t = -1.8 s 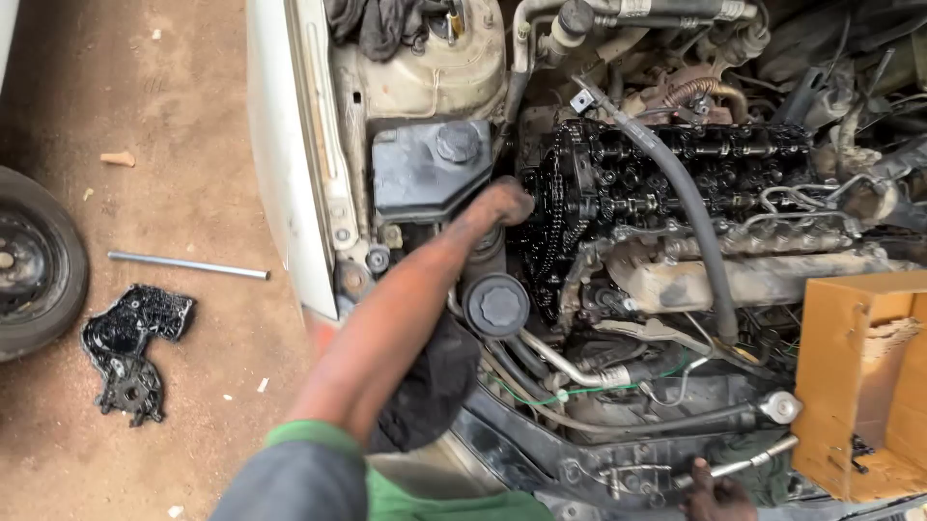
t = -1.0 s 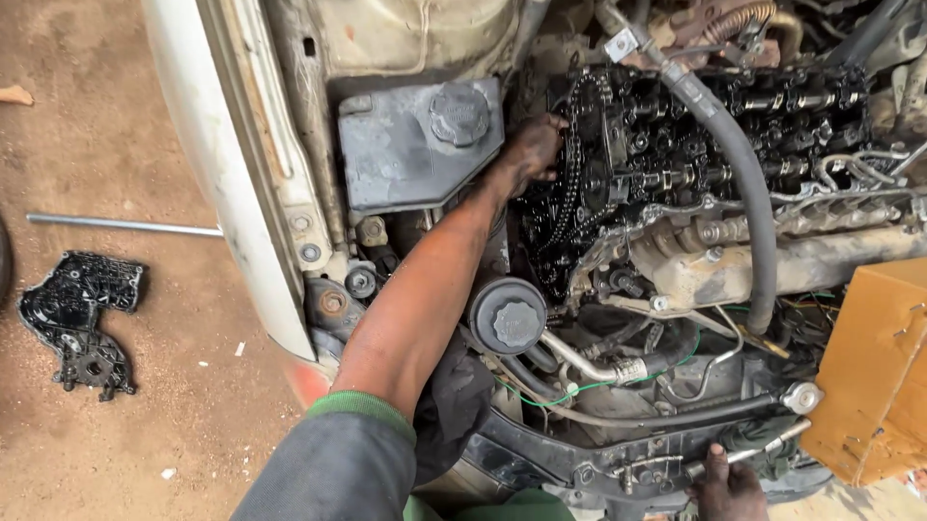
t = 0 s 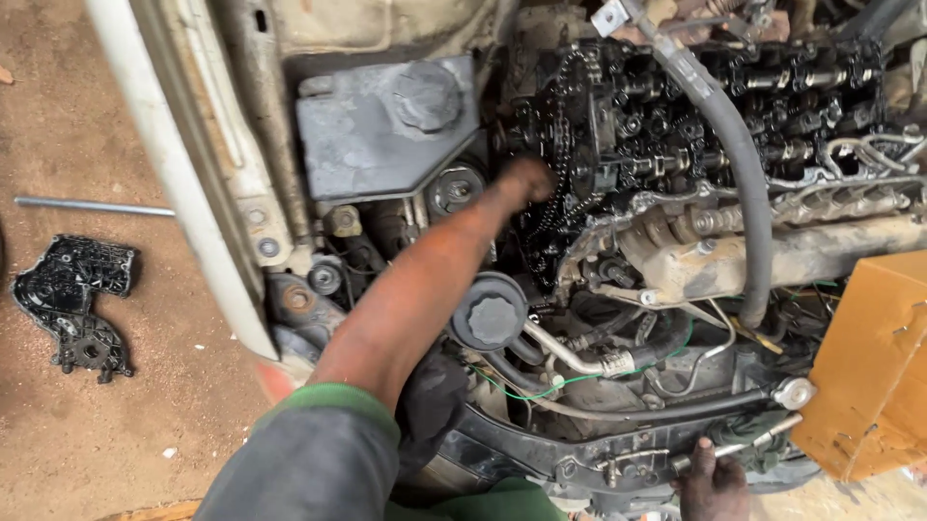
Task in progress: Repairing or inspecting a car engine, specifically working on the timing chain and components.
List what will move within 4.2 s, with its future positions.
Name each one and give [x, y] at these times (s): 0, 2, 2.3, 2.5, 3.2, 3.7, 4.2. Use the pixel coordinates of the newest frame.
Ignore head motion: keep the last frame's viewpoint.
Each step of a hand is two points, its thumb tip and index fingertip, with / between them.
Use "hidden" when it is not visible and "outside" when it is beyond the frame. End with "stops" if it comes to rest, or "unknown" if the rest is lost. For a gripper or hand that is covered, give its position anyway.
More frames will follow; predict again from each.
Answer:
left hand: [565, 151]/[570, 127] [511, 231]/[507, 215] [503, 231]/[500, 215] [504, 232]/[501, 219] [440, 320]/[441, 305] [447, 299]/[448, 289] [471, 274]/[471, 268]
right hand: [707, 439]/[699, 456] [532, 173]/[532, 155] [509, 159]/[537, 150] [537, 191]/[534, 172] [514, 196]/[530, 183] [526, 212]/[525, 202] [512, 213]/[506, 204]

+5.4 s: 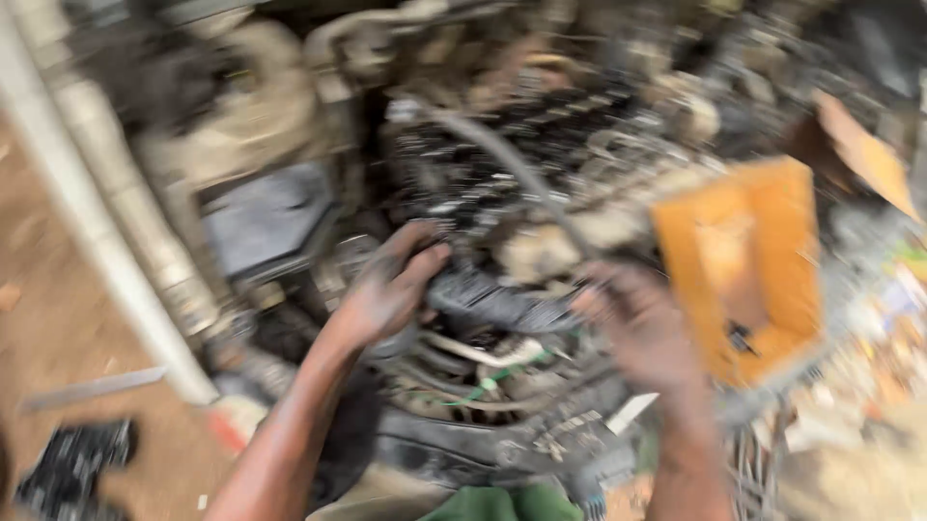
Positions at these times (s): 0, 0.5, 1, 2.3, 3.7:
black curved timing chain guide: [504, 305] [726, 310] [715, 274] [691, 256] [691, 256]
small silver spanner: hidden hidden hidden [534, 393] [494, 291]
left hand: [440, 252]/[441, 245] [468, 382]/[457, 325] [350, 393]/[342, 364] [453, 239]/[441, 243] [447, 237]/[434, 255]
right hand: [575, 310]/[579, 276] [688, 365]/[725, 344] [710, 321]/[738, 300] [506, 380]/[509, 369] [489, 312]/[498, 306]

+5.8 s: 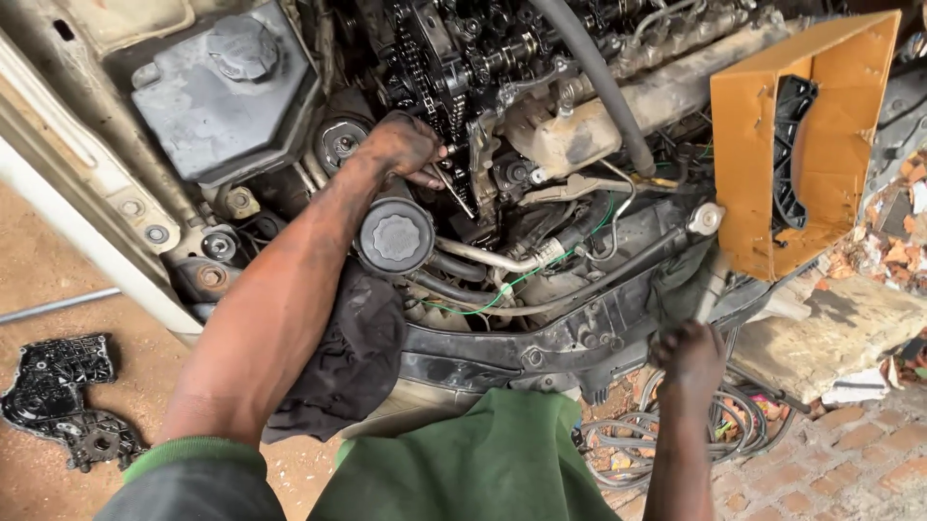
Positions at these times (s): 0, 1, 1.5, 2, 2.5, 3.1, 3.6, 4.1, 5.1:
silver tubular extension bar: [705, 305] [489, 245] [479, 243] [476, 244] [476, 234] [472, 171] [485, 215] [494, 246] [479, 265]
small silver spanner: [452, 190] [457, 196] [453, 210] [455, 231] [449, 205] [450, 199] [454, 214] [457, 227] [450, 235]
left hand: [445, 151]/[446, 156] [439, 185]/[449, 185] [453, 204]/[441, 213] [454, 181]/[457, 201] [459, 177]/[452, 189] [459, 187]/[458, 207] [448, 201]/[457, 210] [453, 218]/[454, 231] [454, 220]/[450, 226]
right hand: [685, 318]/[672, 322] [510, 281]/[514, 289] [514, 268]/[494, 274] [503, 250]/[490, 252] [492, 281]/[488, 250] [516, 212]/[506, 264] [416, 77]/[423, 121] [520, 281]/[530, 253] [517, 287]/[503, 278]

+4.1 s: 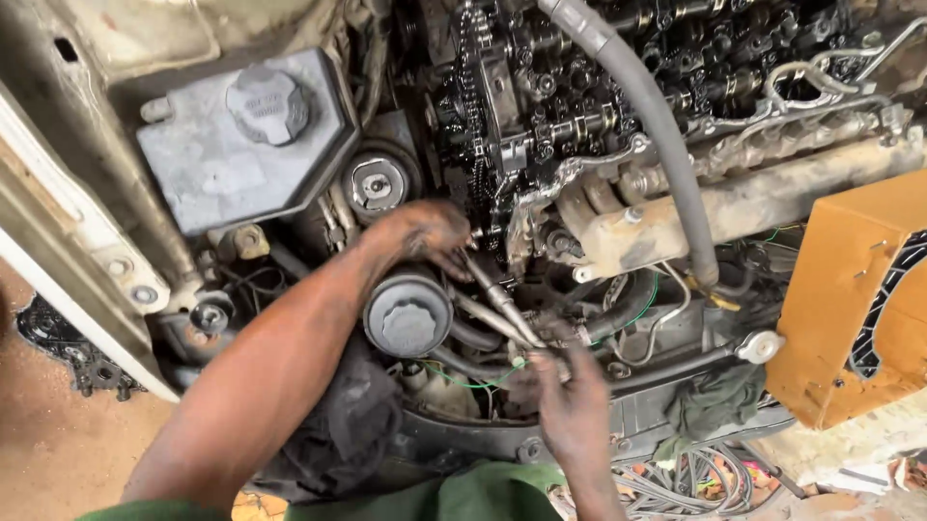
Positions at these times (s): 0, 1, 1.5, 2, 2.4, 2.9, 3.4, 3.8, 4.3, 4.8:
silver tubular extension bar: [511, 313] [491, 321] [488, 316] [485, 305] [463, 357] [638, 486] [687, 452] [675, 432] stops
small silver spanner: [472, 262] [462, 262] [464, 271] [465, 273] [459, 283] [453, 292] [441, 288] [444, 284] [448, 280] [461, 265]
left hand: [469, 241]/[468, 254] [470, 238]/[464, 241] [467, 253]/[469, 243] [473, 248]/[475, 260] [464, 248]/[464, 259] [472, 263]/[468, 249] [437, 253]/[450, 242] [455, 240]/[455, 252] [461, 255]/[449, 256] [442, 235]/[439, 229]
right hand: [533, 353]/[550, 320] [528, 349]/[513, 331] [515, 338]/[511, 341] [509, 305]/[507, 317] [465, 313]/[443, 315] outside/[607, 518] [664, 462]/[646, 474] [647, 449]/[668, 459] [484, 344]/[497, 315] [472, 307]/[480, 303]

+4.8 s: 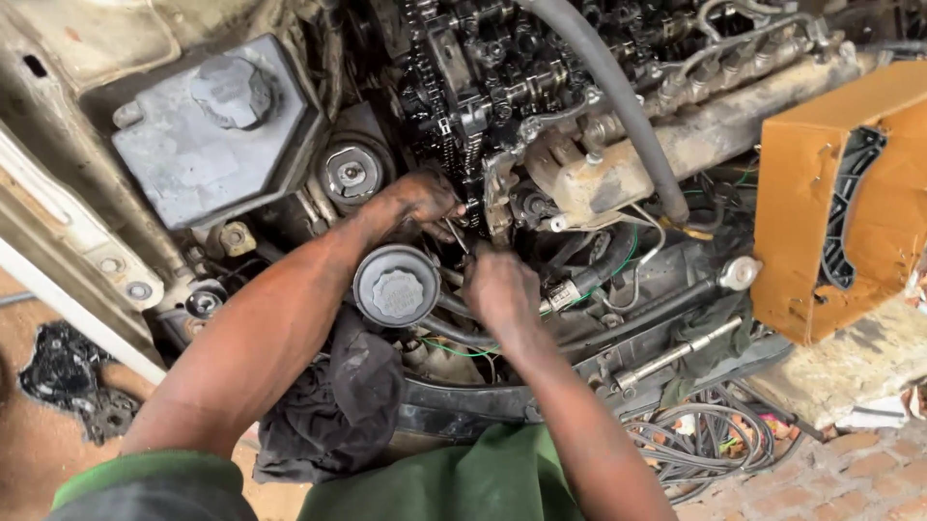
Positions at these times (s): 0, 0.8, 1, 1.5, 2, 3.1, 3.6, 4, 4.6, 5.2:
small silver spanner: [456, 236] [456, 230] [451, 229] [446, 231] [449, 214] [459, 230] [616, 359] [621, 371] [623, 355] [640, 354]
left hand: [435, 216]/[431, 213] [446, 211]/[436, 206] [435, 202]/[434, 196] [463, 192]/[446, 191] [446, 222]/[437, 203] [461, 207]/[446, 220] [455, 178]/[450, 191] [454, 184]/[443, 174] [464, 188]/[452, 196] [467, 191]/[447, 189]
right hand: [471, 262]/[478, 260] [457, 240]/[454, 228] [447, 228]/[446, 221] [452, 243]/[454, 240] [437, 202]/[458, 201] [468, 234]/[468, 218] [674, 376]/[664, 368] [673, 360]/[655, 373] [657, 346]/[674, 346] [449, 222]/[446, 218]

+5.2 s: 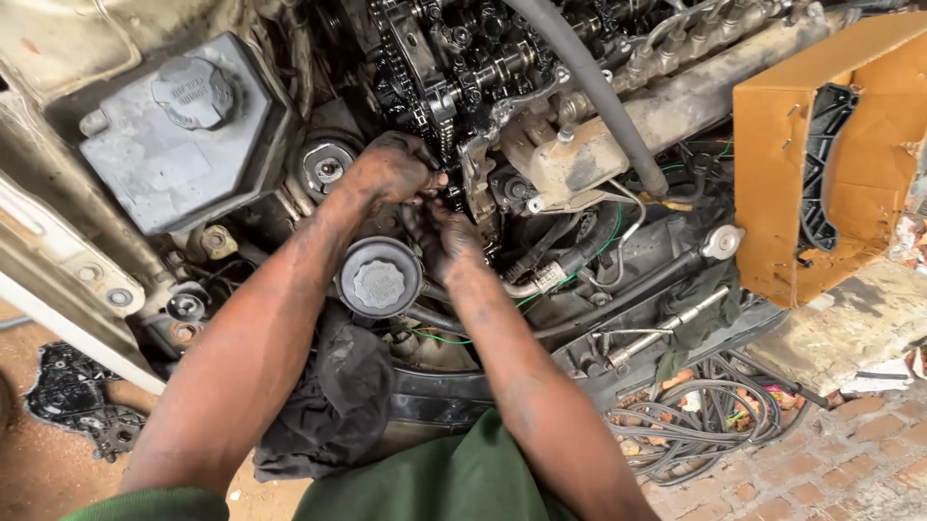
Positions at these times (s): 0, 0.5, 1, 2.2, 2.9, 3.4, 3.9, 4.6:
left hand: [449, 175]/[430, 175] [450, 178]/[428, 182] [450, 163]/[437, 183] [427, 165]/[438, 174] [439, 180]/[421, 158] [448, 168]/[430, 166] [449, 160]/[427, 165] [446, 183]/[421, 145]
right hand: [435, 209]/[432, 205] [444, 192]/[437, 190] [449, 193]/[442, 190] [451, 188]/[440, 189] [437, 195]/[435, 190] [447, 193]/[443, 187] stops

